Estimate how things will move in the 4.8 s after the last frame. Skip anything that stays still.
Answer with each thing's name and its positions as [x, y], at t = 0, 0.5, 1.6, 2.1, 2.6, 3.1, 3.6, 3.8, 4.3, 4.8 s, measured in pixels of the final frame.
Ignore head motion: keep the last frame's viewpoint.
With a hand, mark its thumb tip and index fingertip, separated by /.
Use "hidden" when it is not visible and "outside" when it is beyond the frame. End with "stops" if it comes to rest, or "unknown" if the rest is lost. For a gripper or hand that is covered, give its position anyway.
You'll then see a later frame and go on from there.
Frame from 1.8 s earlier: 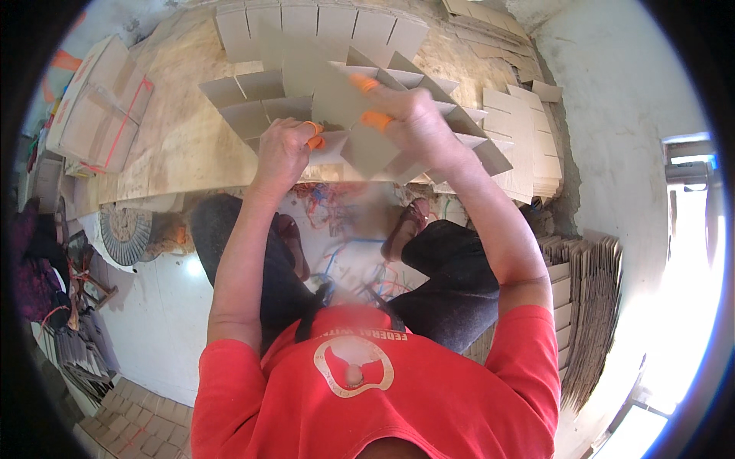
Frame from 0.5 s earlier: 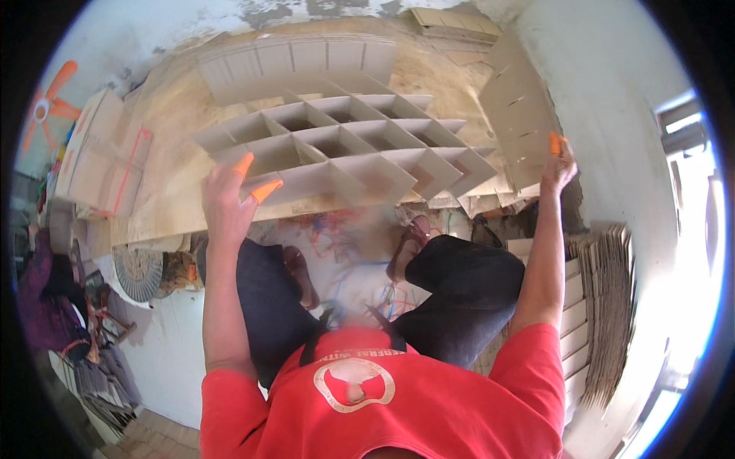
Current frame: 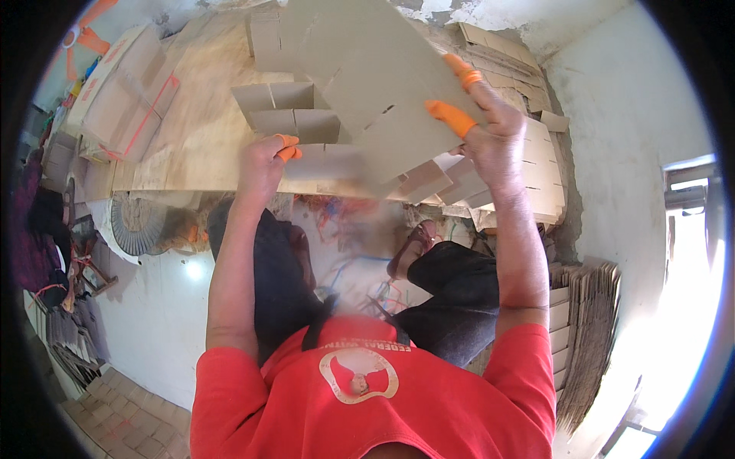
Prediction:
cardboard divider grid: [327, 143] [366, 151] [377, 126] [368, 123] [352, 134] [581, 196] [568, 347] [546, 354] [558, 346] [558, 346]
short slotted cardboard sheet: [379, 86] [310, 94] [288, 122] hidden hidden hidden hidden hidden hidden hidden
short slotted cardboard sheet: hidden hidden hidden hidden hidden hidden [542, 171] [542, 171] [542, 171] [532, 159]
left hand: [290, 151]/[295, 140] [290, 148]/[295, 140] [296, 148]/[294, 145] [319, 133]/[321, 87] [326, 129]/[321, 126] [433, 177]/[453, 137] [356, 175]/[366, 149] [361, 176]/[371, 152] [375, 148]/[381, 128] [363, 105]/[368, 87]
right hand: [437, 104]/[447, 59] [369, 112]/[368, 72] [340, 138]/[327, 118] [397, 91]/[413, 77] [385, 141]/[386, 100] [594, 239]/[595, 225] [561, 364]/[569, 356] [532, 374]/[542, 368] [536, 222]/[557, 217] [511, 189]/[528, 185]

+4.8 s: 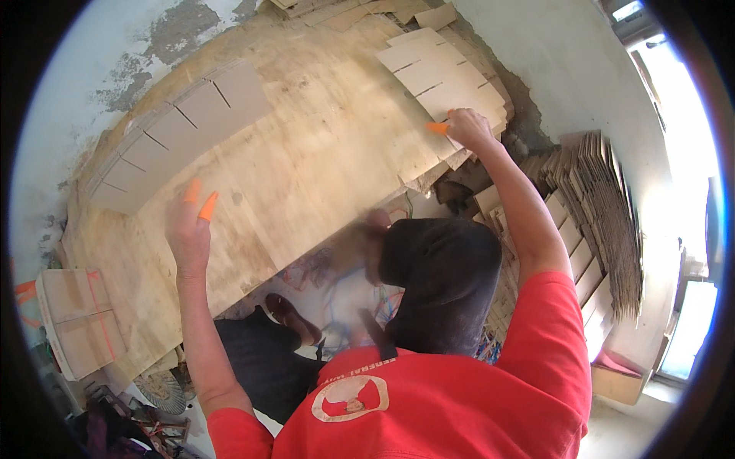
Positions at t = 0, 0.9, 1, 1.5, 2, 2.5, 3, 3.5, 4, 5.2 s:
short slotted cardboard sheet: [439, 80] [427, 119] [430, 122] [428, 125] [428, 118] [363, 43] [266, 58] [244, 72] [245, 82] [239, 69]
long slotted cardboard strip: hidden hidden hidden [181, 135] [174, 139] [173, 144] [175, 155] [181, 170] [189, 176] [251, 203]
long slotted cardboard strip: hidden hidden hidden hidden hidden hidden [126, 156] [126, 156] [126, 156] [162, 145]
left hand: [212, 196]/[199, 180] [229, 182]/[216, 167] [233, 183]/[220, 166] [229, 180]/[218, 164] [193, 108]/[184, 89] [192, 104]/[189, 93] [208, 125]/[209, 118] [217, 133]/[221, 131] [234, 133]/[238, 129] [194, 105]/[189, 92]
right hand: [437, 127]/[455, 107] [461, 122]/[469, 100] [461, 123]/[472, 95] [465, 116]/[471, 91] [488, 119]/[488, 113] [434, 74]/[437, 48] [313, 80]/[318, 36] [291, 92]/[291, 49] [296, 104]/[290, 68] [316, 126]/[297, 71]

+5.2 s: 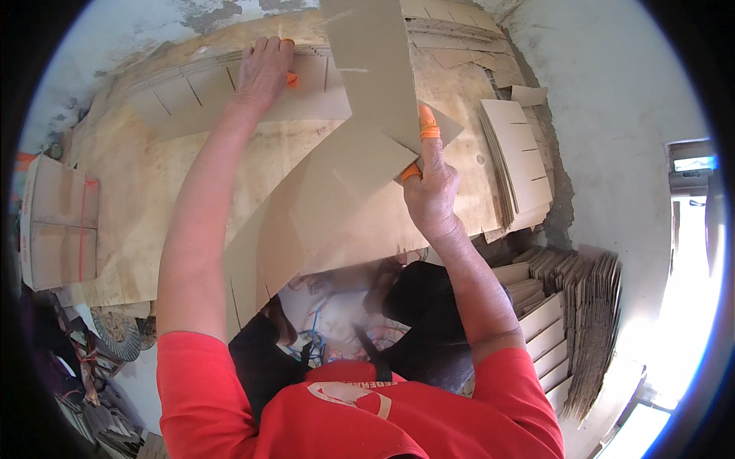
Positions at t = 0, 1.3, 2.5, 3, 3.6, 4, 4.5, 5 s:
short slotted cardboard sheet: [373, 69] [369, 71] [371, 72] [374, 65] [377, 75] [386, 100] [384, 159] [380, 180]
long slotted cardboard strip: [316, 207] [328, 214] [347, 239] [360, 235] [361, 241] [375, 254] [351, 301] [276, 229]
long slotted cardboard strip: [235, 94] [255, 122] [309, 200] [321, 189] [325, 202] [342, 216] [327, 310] [272, 170]
long slotted cardboard strip: hidden [217, 81] [219, 96] [223, 93] [230, 109] [267, 107] [245, 161] [241, 147]
left hand: [282, 68]/[285, 53] [309, 110]/[322, 103] [277, 75]/[273, 46] [279, 65]/[284, 55] [298, 67]/[306, 63] [326, 92]/[316, 85] [387, 288]/[354, 218] [214, 263]/[242, 246]
right hand: [407, 160]/[426, 105] [412, 180]/[411, 126] [426, 196]/[423, 150] [430, 195]/[422, 154] [435, 209]/[429, 165] [452, 221]/[447, 173] [431, 206]/[409, 166] [405, 191]/[392, 161]

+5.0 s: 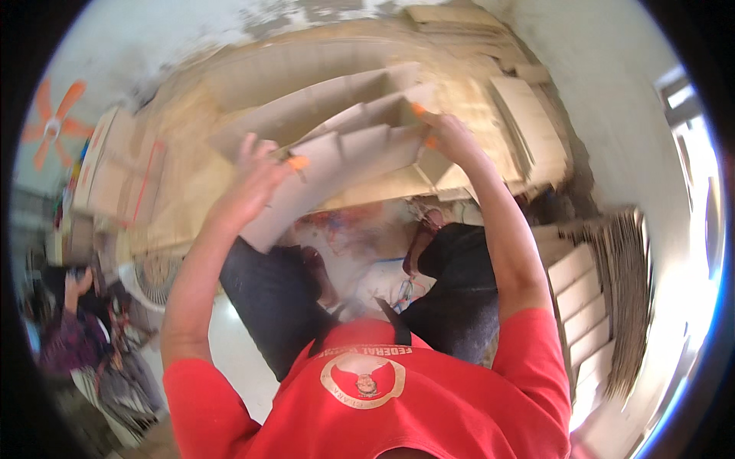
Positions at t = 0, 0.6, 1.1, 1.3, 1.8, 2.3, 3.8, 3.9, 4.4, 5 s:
long slotted cardboard strip: [333, 124] [324, 143] stops
long slotted cardboard strip: [293, 69] [293, 69] [293, 69] [293, 69] [293, 69] [293, 69] [297, 67] [304, 72] [304, 64] [82, 254]
short slotted cardboard sheet: [531, 124] [531, 124] [539, 129] [535, 126] [530, 124] [513, 122] [480, 131] [480, 130] [483, 132] [481, 142]
left hand: [283, 175]/[309, 161] [302, 190]/[292, 150] [265, 250]/[246, 225] [268, 253]/[244, 231] [270, 255]/[246, 236] [261, 253]/[241, 235] [278, 57]/[277, 38] [289, 59]/[292, 39] [290, 45]/[286, 46] [63, 267]/[57, 268]
right hand: [436, 135]/[424, 113] [551, 164]/[570, 187] [546, 160]/[533, 168] [546, 160]/[537, 171] [540, 152]/[535, 161] [533, 161]/[527, 159] [473, 189]/[499, 176] [475, 192]/[500, 179] [480, 193]/[505, 179] [477, 187]/[487, 179]

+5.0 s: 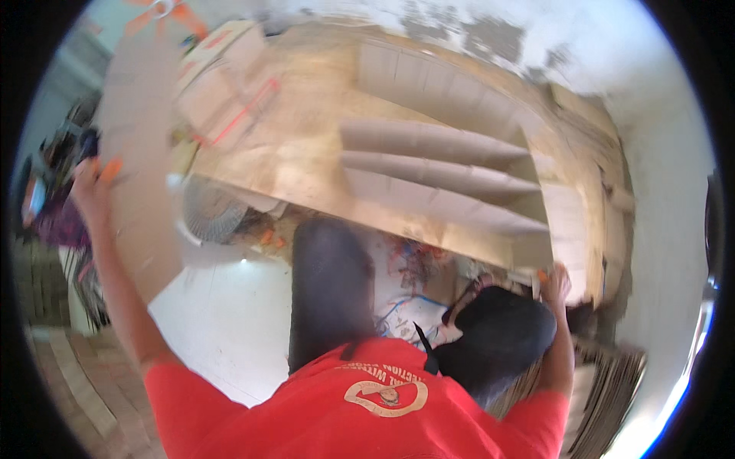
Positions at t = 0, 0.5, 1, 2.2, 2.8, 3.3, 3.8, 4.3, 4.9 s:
long slotted cardboard strip: [442, 212] [442, 212] [442, 212] [458, 208] [462, 213] [470, 217] [474, 217] [461, 215] [461, 215]
long slotted cardboard strip: [442, 142] [442, 142] [442, 142] [442, 142] [442, 142] [442, 142] [442, 142] [438, 137] [423, 134]
long slotted cardboard strip: [138, 161] [127, 205] [125, 182] hidden hidden hidden hidden hidden hidden
short slotted cardboard sheet: [565, 235] [569, 225] [579, 214] [594, 193] [560, 187] [562, 189] [554, 195] [539, 184] [512, 178]
left hand: [109, 165]/[102, 162] [100, 195]/[94, 196] [104, 191]/[102, 190] [436, 196]/[437, 178] [455, 196]/[459, 191] [477, 206]/[479, 200] [479, 203]/[482, 199] [476, 133]/[481, 118] [456, 132]/[453, 128]
right hand: [540, 269]/[551, 265] [557, 255]/[557, 255] [576, 257]/[576, 257] [614, 218]/[634, 188] [591, 207]/[604, 174] [591, 207]/[601, 176] [581, 212]/[593, 180] [568, 214]/[577, 186] [534, 223]/[530, 182]

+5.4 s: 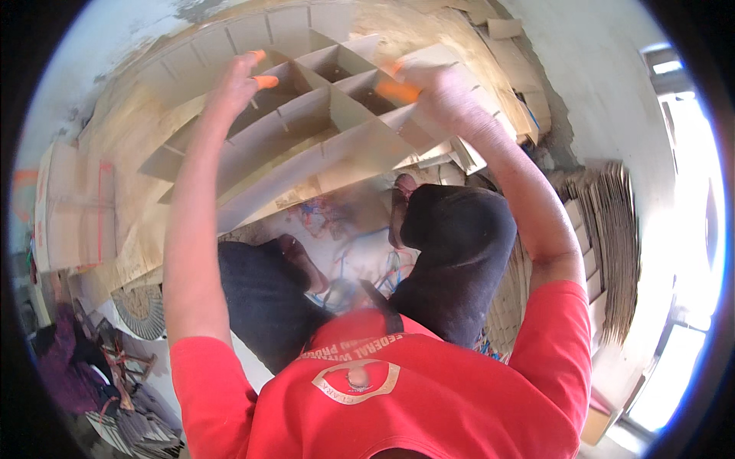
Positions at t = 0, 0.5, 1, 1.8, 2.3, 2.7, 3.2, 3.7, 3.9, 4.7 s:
long slotted cardboard strip: [310, 170] [310, 170] [310, 170] [300, 171] [300, 169] [299, 166] [312, 164] [313, 159] [306, 171] [276, 188]
short slotted cardboard sheet: [456, 92] [459, 96] [515, 60] [326, 83] [310, 92] [297, 106] [304, 124] [305, 130] stops
left hand: [262, 74]/[264, 55] [285, 78]/[285, 48] [267, 182]/[253, 151] [290, 163]/[286, 152] [290, 159]/[290, 152] [292, 158]/[295, 148] [293, 157]/[293, 148] [290, 163]/[284, 150] [303, 166]/[293, 151] [268, 195]/[244, 174]
right hand: [404, 92]/[398, 63] [475, 145]/[481, 141] [538, 86]/[539, 60] [398, 83]/[375, 36] [386, 96]/[374, 49] [352, 125]/[330, 90] [354, 158]/[334, 136] [454, 146]/[478, 131] [469, 141]/[476, 140] [474, 116]/[477, 111]

